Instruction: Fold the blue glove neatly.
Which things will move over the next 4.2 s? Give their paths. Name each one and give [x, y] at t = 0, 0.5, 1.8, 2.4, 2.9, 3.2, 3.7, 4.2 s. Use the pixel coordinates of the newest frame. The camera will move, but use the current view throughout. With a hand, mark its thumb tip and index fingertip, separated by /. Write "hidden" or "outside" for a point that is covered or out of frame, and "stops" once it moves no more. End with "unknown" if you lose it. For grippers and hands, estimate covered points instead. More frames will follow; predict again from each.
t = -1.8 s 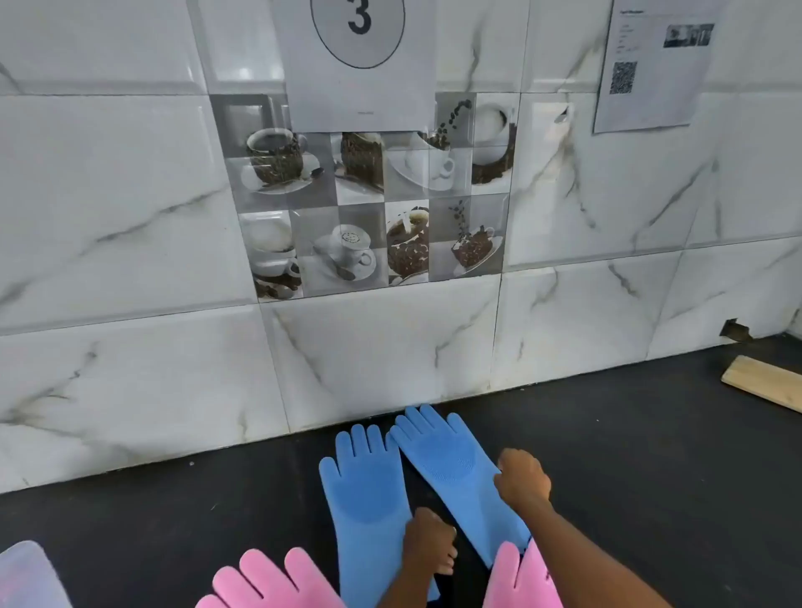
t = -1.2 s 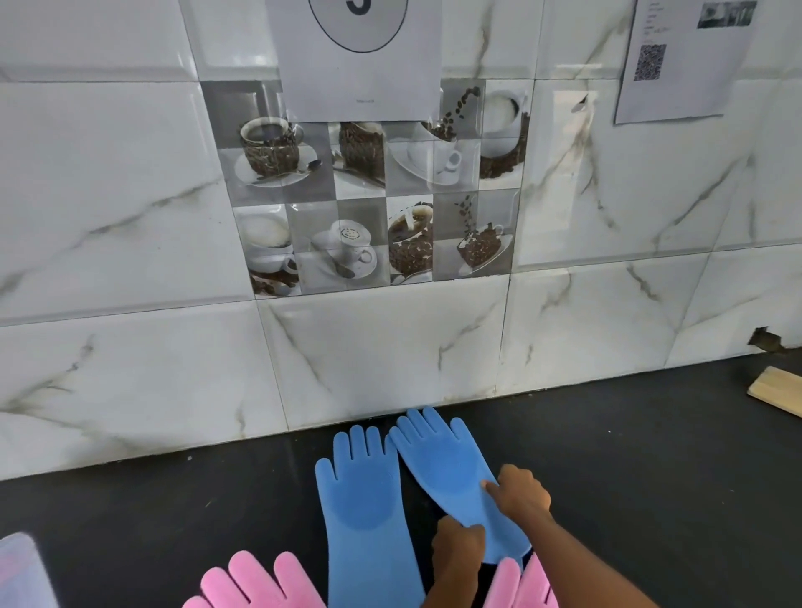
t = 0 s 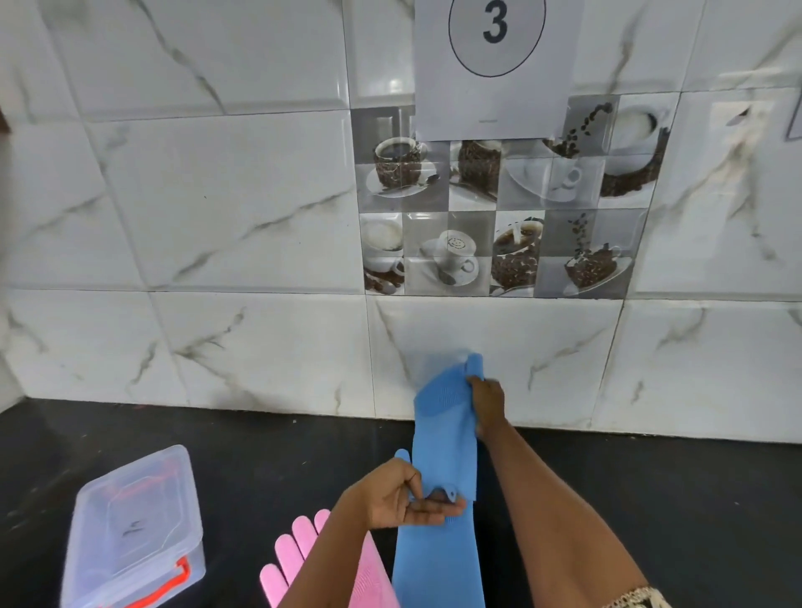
blue rubber glove: [446, 432] [449, 516] [439, 525] [440, 529] [441, 525] [439, 526] [433, 519] [428, 506]
blue rubber glove: [436, 562] [436, 562] [407, 514] [414, 502] [412, 499] [403, 516] [389, 561] [371, 564]
right hand: [466, 381]/[466, 385] [471, 484]/[471, 468] [472, 460]/[476, 452] [473, 461]/[477, 454] [475, 468]/[485, 481] [478, 485]/[490, 515] [473, 531]/[486, 562] [465, 535]/[454, 510]

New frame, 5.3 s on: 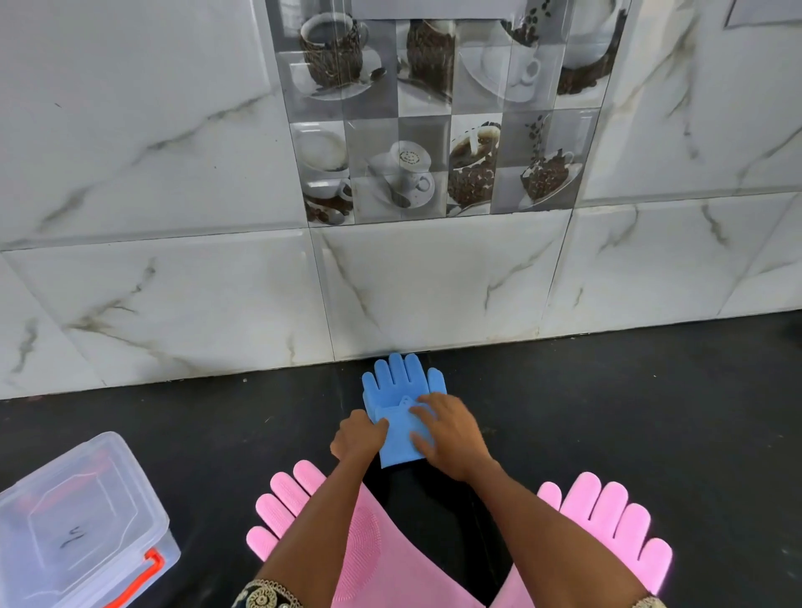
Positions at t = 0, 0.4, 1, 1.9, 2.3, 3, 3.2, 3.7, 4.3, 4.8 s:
blue rubber glove: [401, 411] [406, 406] [405, 414] [406, 398] [416, 400] [524, 396] [516, 413] [518, 397] [515, 413] [518, 412]
left hand: [384, 419]/[366, 425] [386, 422]/[369, 419] [385, 423]/[382, 410] [395, 388]/[364, 419] [402, 374]/[381, 389] [511, 363]/[491, 368] [501, 380]/[478, 383] [512, 365]/[501, 382] [504, 378]/[479, 354] [520, 405]/[505, 372]
right hand: [411, 433]/[413, 399] [416, 450]/[398, 421] [388, 393]/[395, 401] [423, 384]/[452, 384] [422, 381]/[445, 403] [540, 386]/[560, 397] [532, 402]/[546, 418] [536, 386]/[552, 389] [523, 408]/[569, 390] [544, 410]/[556, 392]

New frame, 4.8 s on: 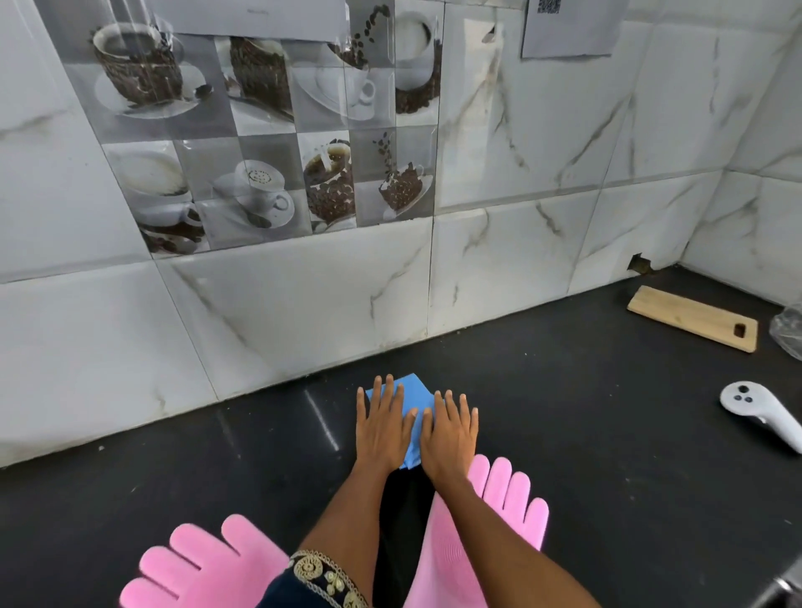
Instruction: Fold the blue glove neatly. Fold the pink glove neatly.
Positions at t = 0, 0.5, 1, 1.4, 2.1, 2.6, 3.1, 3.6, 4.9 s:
pink rubber glove: [482, 533] [482, 533] outside outside outside outside outside outside outside
pink rubber glove: [211, 570] [211, 570] [211, 570] [211, 570] [211, 570] [211, 570] outside outside outside
left hand: [411, 407]/[395, 378] [429, 475]/[410, 454] [446, 577]/[435, 583] [492, 604]/[486, 581] outside/[234, 567] [140, 575]/[178, 569] [115, 594]/[137, 606] [141, 605]/outside outside
right hand: [432, 407]/[443, 388] [483, 464]/[481, 454] [521, 569]/[526, 540] [496, 539]/[511, 543] [274, 503]/[277, 505] [221, 527]/[226, 525] [232, 532]/[235, 489] [264, 551]/[280, 536] outside/[315, 602]

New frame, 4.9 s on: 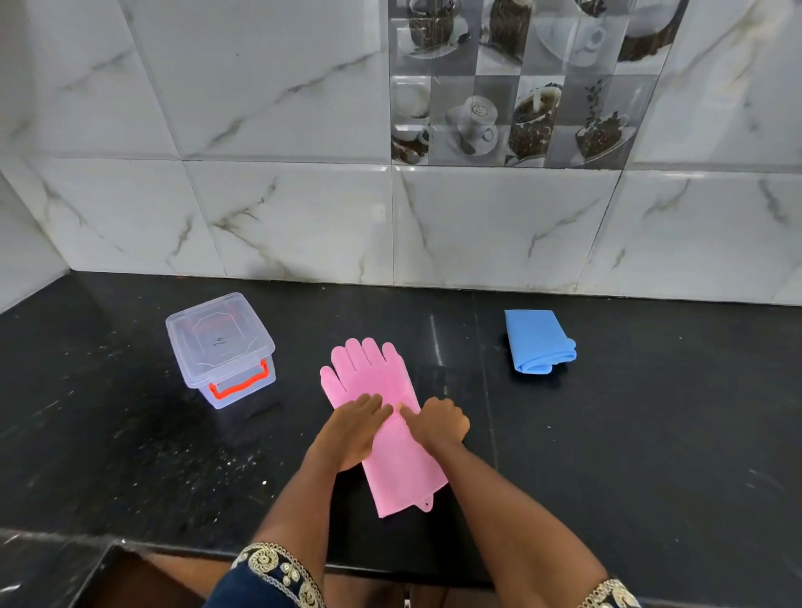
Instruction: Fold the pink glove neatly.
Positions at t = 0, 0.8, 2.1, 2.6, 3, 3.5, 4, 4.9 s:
pink rubber glove: [388, 429] [370, 391] [357, 368] [348, 369] [350, 367] [363, 368] [444, 337] [599, 388]
pink rubber glove: [388, 432] [370, 393] hidden hidden hidden hidden hidden hidden
left hand: [373, 424]/[387, 403] [382, 451]/[362, 412] [340, 408]/[352, 374] [345, 360]/[321, 363] [348, 352]/[306, 367] [360, 353]/[343, 365] [436, 323]/[424, 325] [592, 369]/[576, 381]
right hand: [402, 404]/[430, 418] [411, 418]/[399, 407] [378, 386]/[356, 373] [344, 341]/[352, 328] [365, 349]/[358, 342] [371, 349]/[386, 361] [450, 316]/[466, 334] [610, 374]/[611, 399]

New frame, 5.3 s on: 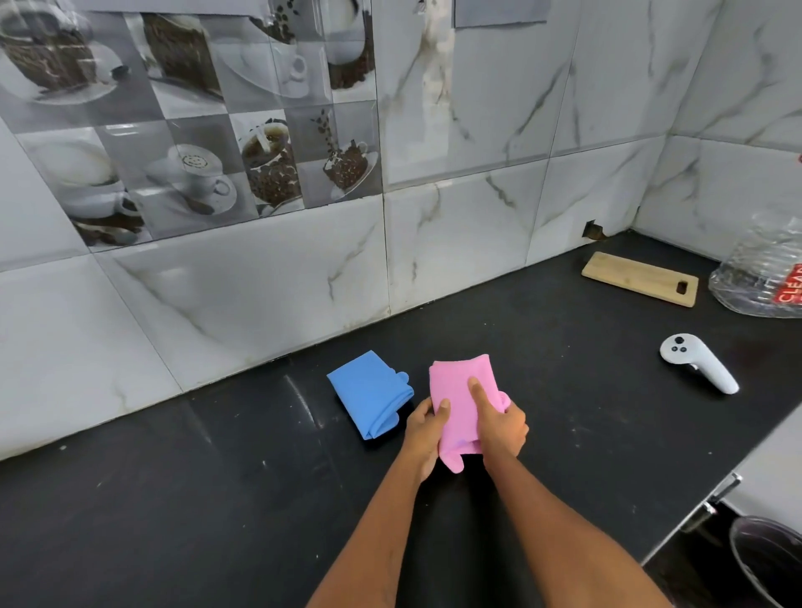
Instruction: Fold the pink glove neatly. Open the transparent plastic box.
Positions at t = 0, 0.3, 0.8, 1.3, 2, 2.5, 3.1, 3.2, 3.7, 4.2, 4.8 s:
pink rubber glove: [464, 405] [442, 420] [440, 432] [441, 435] [441, 423] stops
transparent plastic box with red handles: outside outside outside outside outside outside outside outside [153, 494] [245, 465] [252, 455]
transparent plastic lid: outside outside outside outside outside outside outside outside [139, 475] [236, 442] [247, 434]
left hand: [449, 404]/[444, 400] [420, 416]/[414, 428] [435, 402]/[424, 372] [418, 403]/[412, 374] [166, 502]/[161, 476] outside outside outside [78, 522]/[69, 539] [182, 479]/[191, 490] [185, 471]/[194, 488]
right hand: [473, 380]/[480, 398] [449, 395]/[463, 422] [443, 396]/[453, 366] [422, 396]/[428, 371] [179, 498]/[175, 485] outside outside outside [208, 423]/[217, 425] [293, 391]/[299, 396] [300, 382]/[302, 377]

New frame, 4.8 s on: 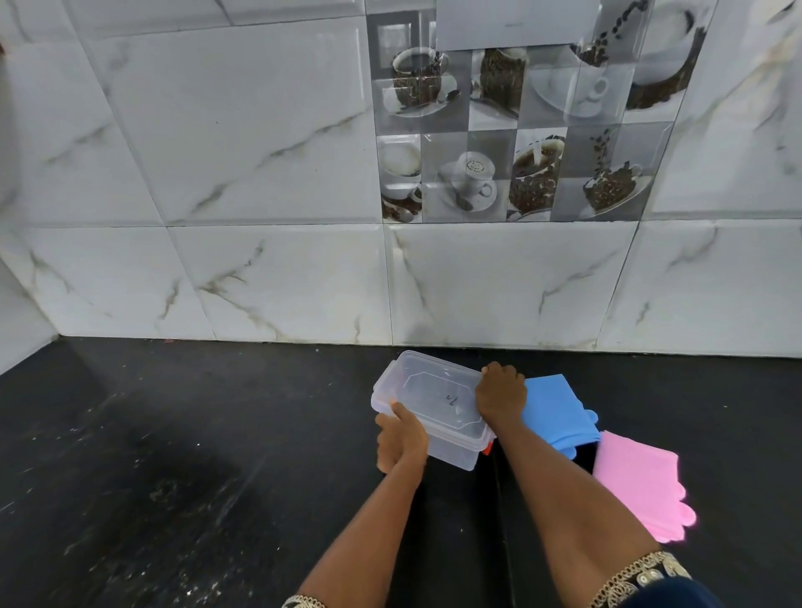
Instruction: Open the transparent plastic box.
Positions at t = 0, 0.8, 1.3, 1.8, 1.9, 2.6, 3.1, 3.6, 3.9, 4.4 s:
transparent plastic lid: [435, 397] [446, 399] [449, 390] [449, 386] [449, 386] [453, 385] [442, 376] [469, 329] [358, 289] [313, 373]
left hand: [390, 403]/[388, 419] [377, 413]/[382, 416] [390, 427]/[390, 424] [395, 423]/[392, 428] [397, 425]/[392, 425] [413, 423]/[393, 402] [409, 423]/[387, 400] [379, 429]/[380, 404] [331, 351]/[320, 347] [258, 382]/[273, 397]
right hand: [490, 375]/[492, 372] [373, 390]/[386, 370] [372, 403]/[382, 382] [376, 400]/[381, 374] [378, 408]/[376, 375] [390, 412]/[393, 382] [386, 388]/[390, 362] [454, 325]/[434, 302] [392, 306]/[389, 284] [358, 324]/[359, 302]

